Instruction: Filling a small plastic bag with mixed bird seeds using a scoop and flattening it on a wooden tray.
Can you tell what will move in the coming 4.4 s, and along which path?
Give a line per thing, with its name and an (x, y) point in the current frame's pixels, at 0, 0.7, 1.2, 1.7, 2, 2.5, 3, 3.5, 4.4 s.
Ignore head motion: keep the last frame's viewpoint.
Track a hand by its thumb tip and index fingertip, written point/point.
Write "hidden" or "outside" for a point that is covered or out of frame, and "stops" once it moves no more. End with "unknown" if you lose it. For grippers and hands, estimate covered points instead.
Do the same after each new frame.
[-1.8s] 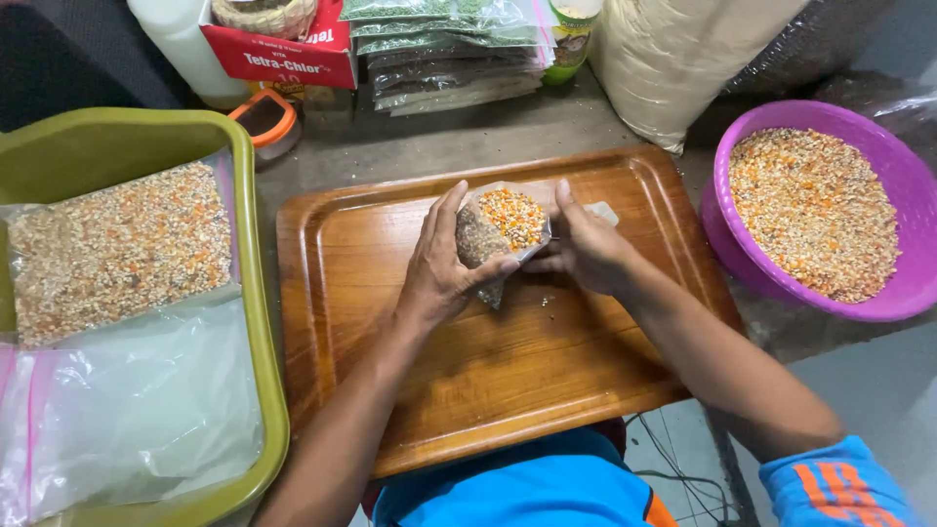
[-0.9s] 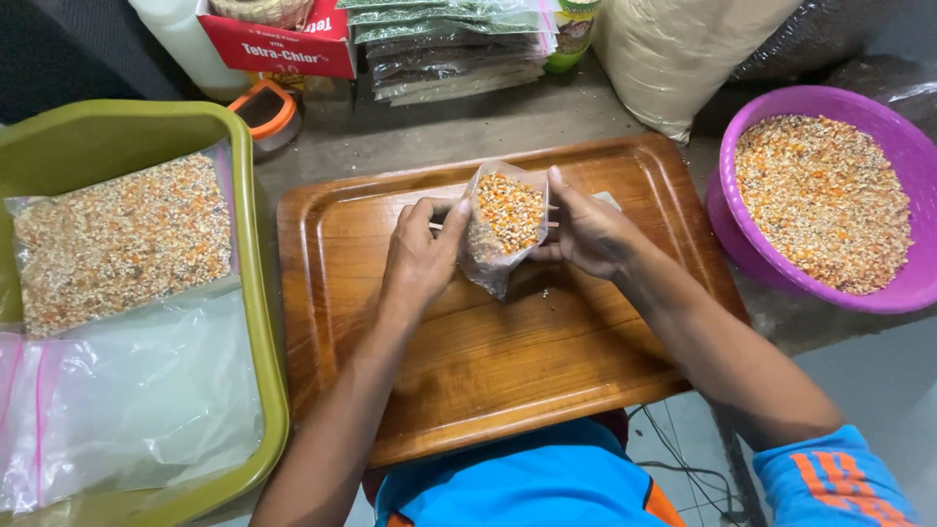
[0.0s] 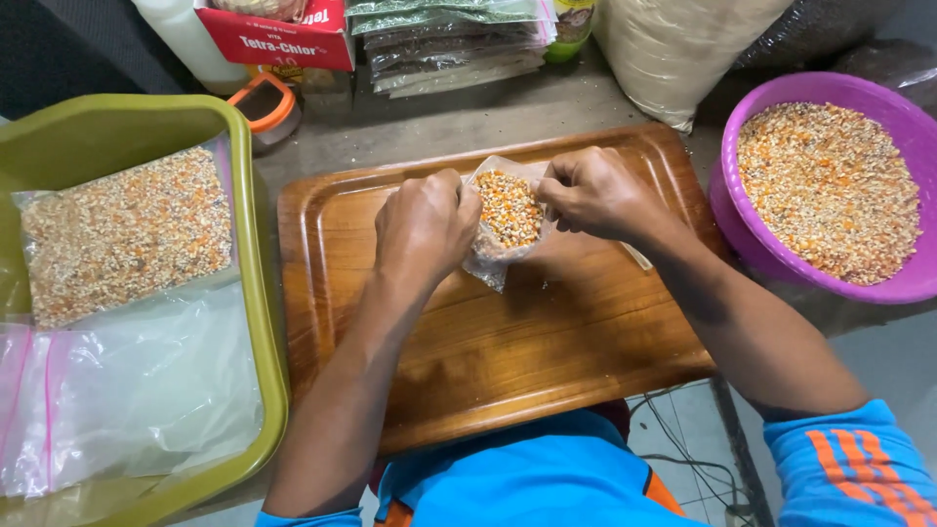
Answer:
left hand: (466, 193)/(452, 213) (495, 203)/(464, 229) (477, 200)/(462, 227) (477, 208)/(460, 224) (480, 196)/(463, 217) (503, 198)/(463, 206) (485, 188)/(461, 194) (481, 199)/(459, 213) (494, 196)/(471, 191)
right hand: (536, 187)/(547, 211) (541, 194)/(552, 215) (535, 191)/(561, 201) (542, 197)/(554, 217) (536, 194)/(566, 210) (532, 190)/(560, 202) (539, 180)/(567, 183) (547, 202)/(568, 227) (540, 186)/(571, 191)

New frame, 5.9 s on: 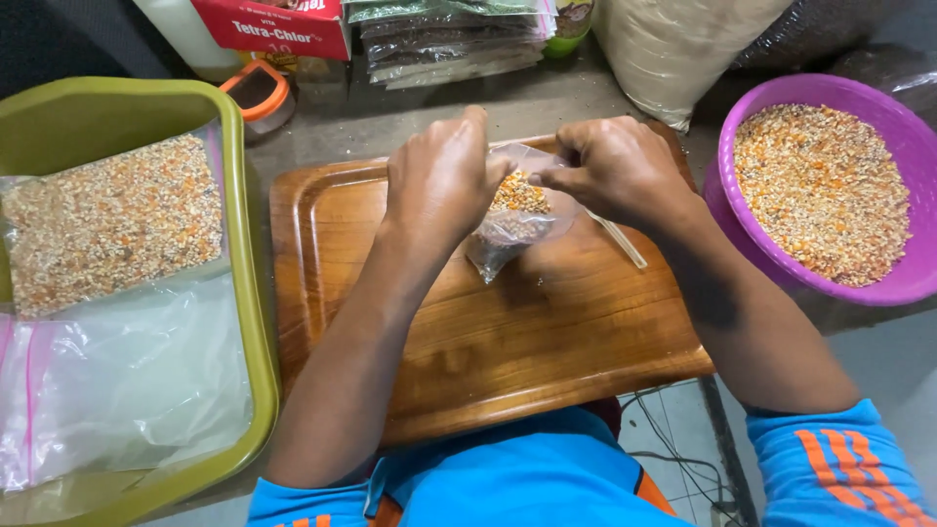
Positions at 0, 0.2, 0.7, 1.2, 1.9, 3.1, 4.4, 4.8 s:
small clear plastic bag of mixed seeds: (518, 209) (519, 206) (518, 205) (514, 202) (514, 207) (569, 199) (594, 197) (597, 196)
left hand: (502, 159)/(473, 151) (507, 190)/(461, 205) (488, 172)/(461, 184) (480, 152)/(470, 172) (482, 138)/(475, 144) (528, 162)/(503, 182) (564, 115)/(585, 105) (608, 120)/(608, 130)
right hand: (538, 177)/(565, 177) (542, 176)/(559, 170) (549, 167)/(565, 158) (521, 231)/(529, 231) (529, 162)/(558, 161) (619, 142)/(598, 125) (663, 142)/(667, 141) (667, 135)/(657, 126)

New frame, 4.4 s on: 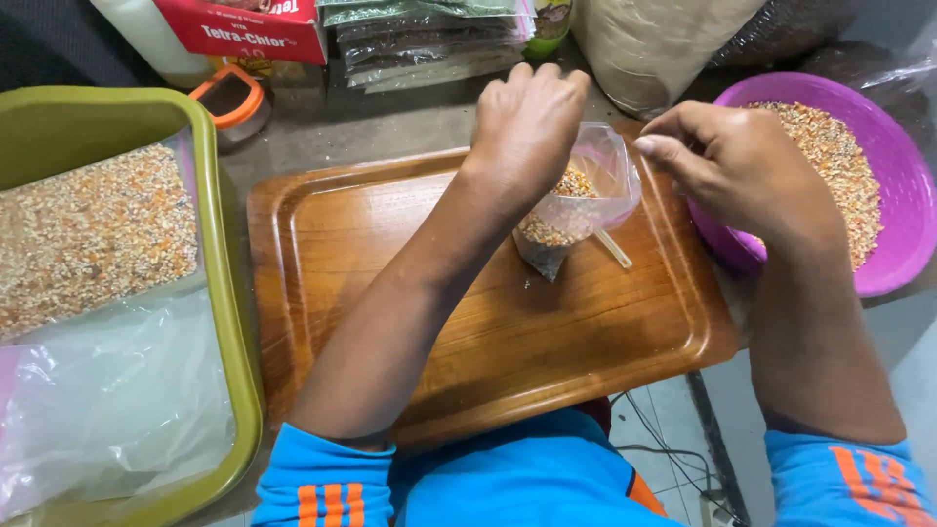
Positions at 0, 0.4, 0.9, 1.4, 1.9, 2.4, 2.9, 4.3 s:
small clear plastic bag of mixed seeds: (578, 199) (580, 198) (582, 194) (581, 229) (560, 155) (595, 189) stops
left hand: (546, 118)/(566, 107) (590, 122)/(590, 132) (575, 120)/(587, 125) (648, 129)/(639, 130) (598, 180)/(611, 193) (614, 135)/(582, 100) (548, 110)/(558, 113) (542, 157)/(552, 137)
right hand: (644, 144)/(648, 143) (648, 137)/(638, 128) (669, 154)/(641, 128) (673, 111)/(667, 134) (629, 118)/(662, 140) (648, 108)/(642, 107) (634, 217)/(637, 218) (594, 254)/(600, 247)

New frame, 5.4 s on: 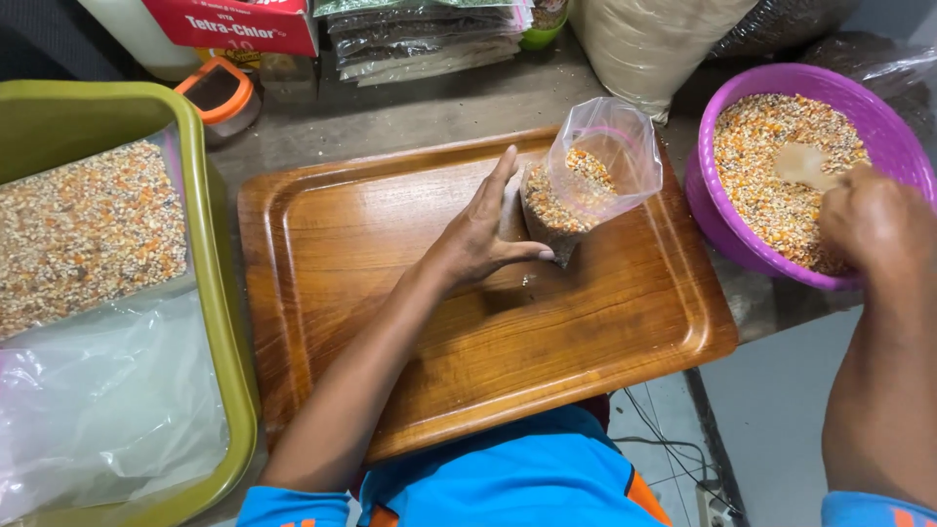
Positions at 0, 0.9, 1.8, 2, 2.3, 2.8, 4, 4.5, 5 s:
cream plastic scoop: (814, 173) (846, 160) (655, 131) (679, 122) (821, 143) (778, 141) (796, 157) (791, 148) (814, 143)
left hand: (546, 258)/(512, 151) (510, 257)/(480, 192) (528, 258)/(495, 178) (567, 268)/(529, 152) (575, 255)/(532, 140) (571, 255)/(538, 149) stops
right hand: (846, 188)/(848, 192) (874, 187)/(850, 190) (700, 172)/(704, 161) (732, 161)/(733, 154) (856, 165)/(853, 164) (809, 163)/(803, 161) (814, 210)/(802, 191) (808, 186)/(797, 181) (832, 182)/(824, 177)

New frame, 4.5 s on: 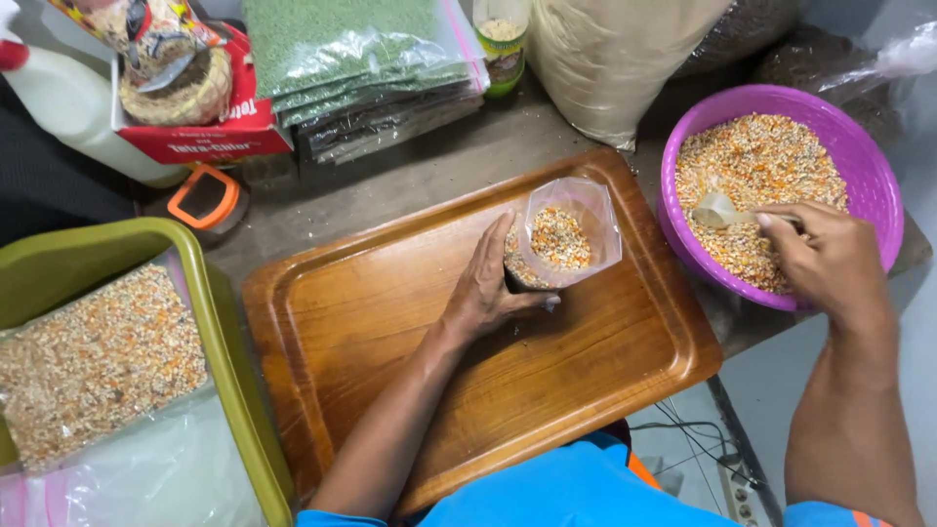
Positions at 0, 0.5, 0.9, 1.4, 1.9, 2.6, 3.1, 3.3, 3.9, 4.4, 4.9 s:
cream plastic scoop: (733, 215) (758, 196) (780, 196) (813, 196) (751, 170) (611, 214) (840, 226) (822, 242) (806, 209) (795, 185) (651, 202)
right hand: (767, 219)/(757, 212) (792, 206)/(785, 199) (808, 202)/(792, 198) (872, 214)/(861, 220) (829, 194)/(804, 175) (659, 270)/(646, 237) (870, 217)/(880, 237) (849, 229)/(835, 226) (860, 228)/(847, 223) (865, 208)/(842, 197) (724, 210)/(705, 197)

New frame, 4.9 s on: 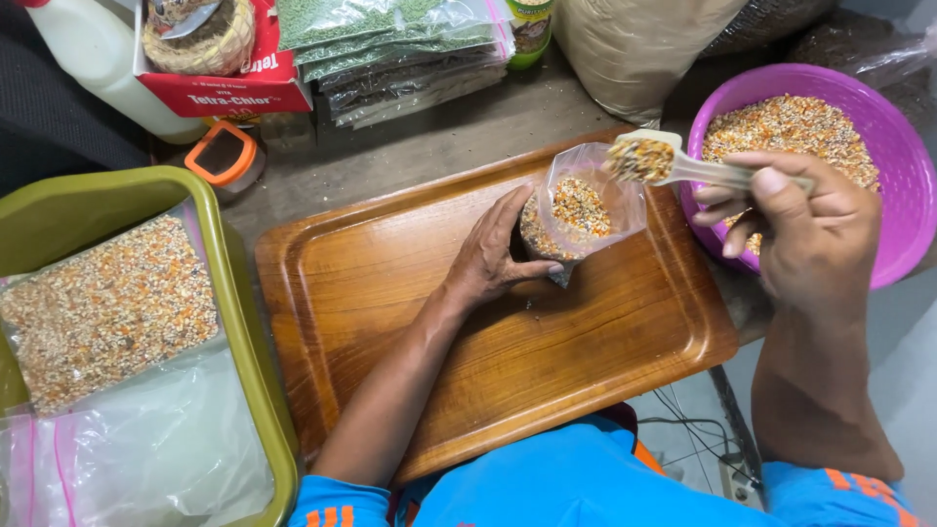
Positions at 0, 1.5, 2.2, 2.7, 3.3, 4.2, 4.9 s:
cream plastic scoop: (679, 165) (789, 158) (828, 173) (731, 154) (674, 168) (792, 203) (823, 181)
right hand: (757, 172)/(737, 161) (818, 168)/(806, 157) (895, 195)/(871, 190) (825, 158)/(793, 151) (722, 230)/(713, 206) (836, 211)/(822, 205) (894, 205)/(870, 198)

